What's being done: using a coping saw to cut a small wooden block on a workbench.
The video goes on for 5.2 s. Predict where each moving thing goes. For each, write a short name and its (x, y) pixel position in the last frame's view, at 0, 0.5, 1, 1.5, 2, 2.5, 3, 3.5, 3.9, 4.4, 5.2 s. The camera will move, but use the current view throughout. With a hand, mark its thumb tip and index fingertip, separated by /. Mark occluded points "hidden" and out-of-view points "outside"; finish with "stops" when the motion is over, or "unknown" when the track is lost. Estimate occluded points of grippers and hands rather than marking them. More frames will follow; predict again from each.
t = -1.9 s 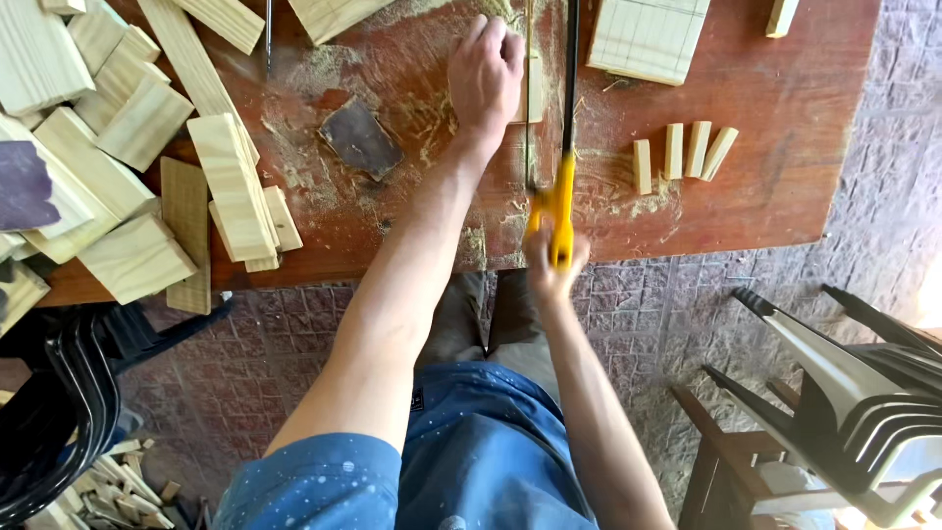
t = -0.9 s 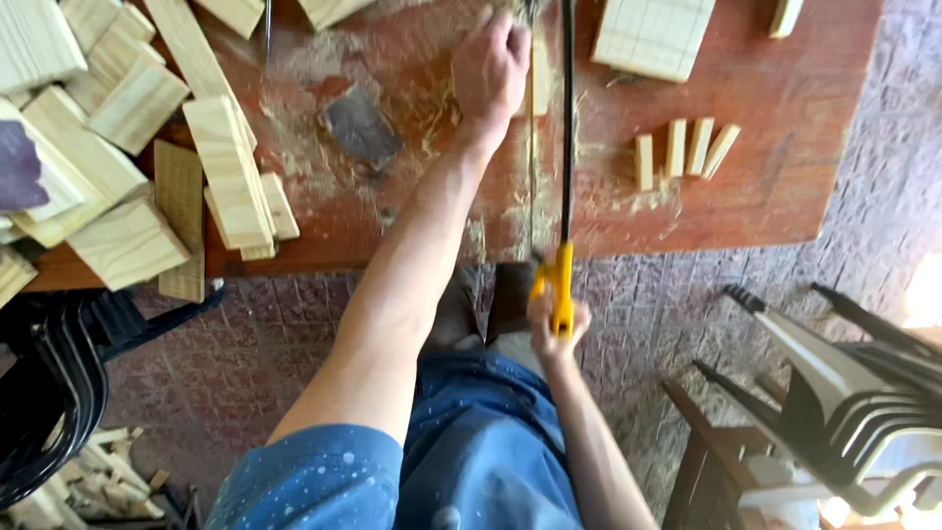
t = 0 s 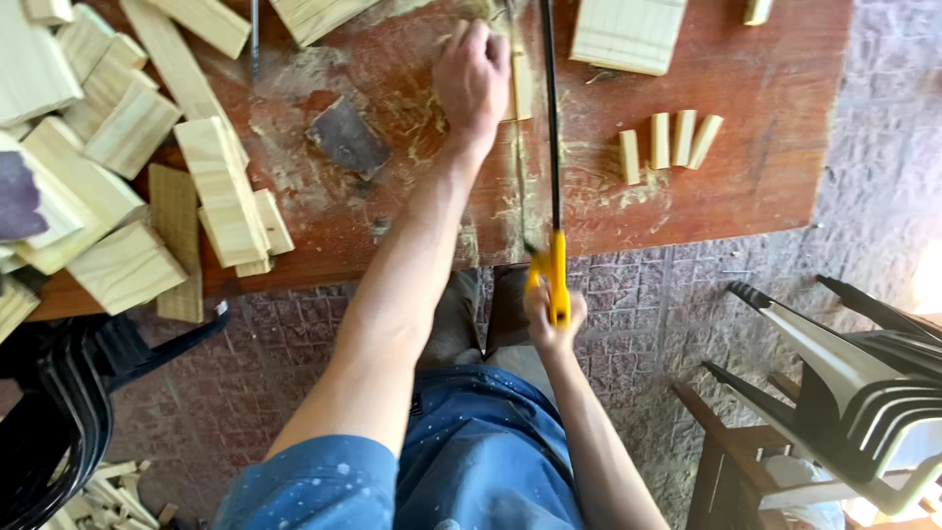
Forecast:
yellow-handled saw with black frame: (558, 234) (567, 193) (560, 146) (565, 101) (561, 111) (566, 94) (563, 103) (564, 110) (561, 107) (566, 95) (561, 169)
right hand: (538, 288)/(538, 313) (545, 259)/(546, 283) (534, 220)/(532, 241) (536, 188)/(534, 210) (533, 196)/(526, 215) (536, 182)/(532, 211) (537, 188)/(532, 217) (536, 194)/(530, 220) (536, 191)/(530, 212) (538, 184)/(530, 196) (551, 239)/(551, 249)

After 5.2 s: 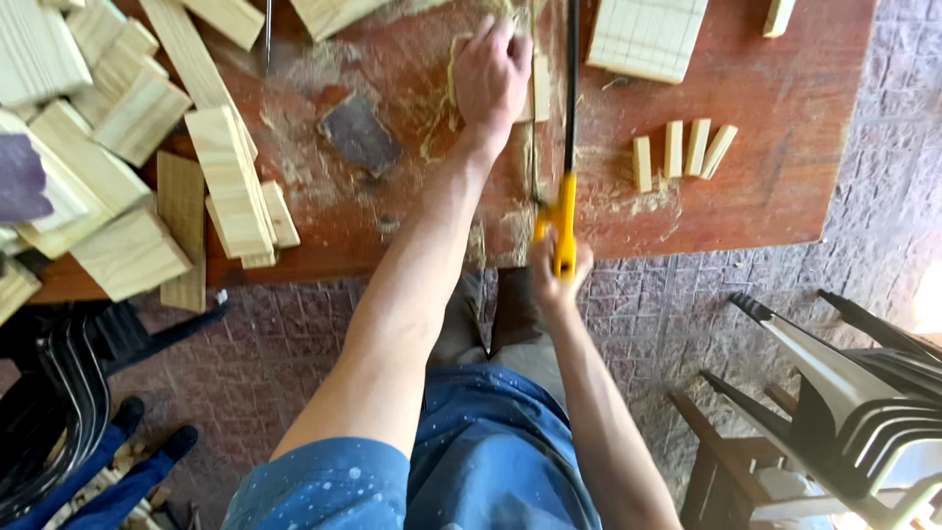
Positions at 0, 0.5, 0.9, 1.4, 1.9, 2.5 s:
yellow-handled saw with black frame: (568, 178) (571, 172) (575, 201) (577, 158) (577, 129) (577, 180)
right hand: (557, 248)/(557, 257) (543, 249)/(541, 263) (574, 268)/(568, 279) (548, 230)/(545, 244) (548, 213)/(546, 233) (550, 252)/(553, 279)

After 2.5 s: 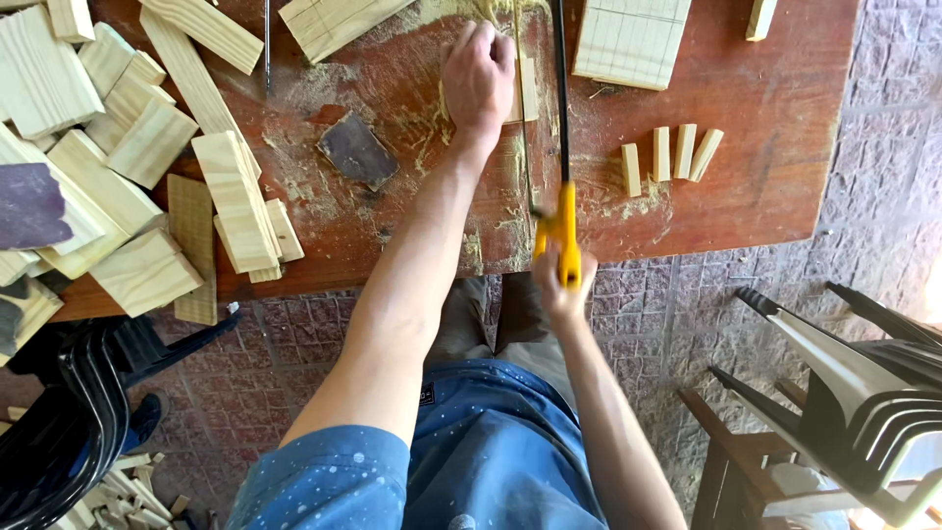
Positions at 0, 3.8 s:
yellow-handled saw with black frame: (567, 187) (589, 221)
small pale wooden block: (508, 88) (498, 70)
left hand: (501, 33)/(501, 49) (495, 16)/(494, 11)
right hand: (542, 258)/(546, 283) (569, 305)/(574, 326)

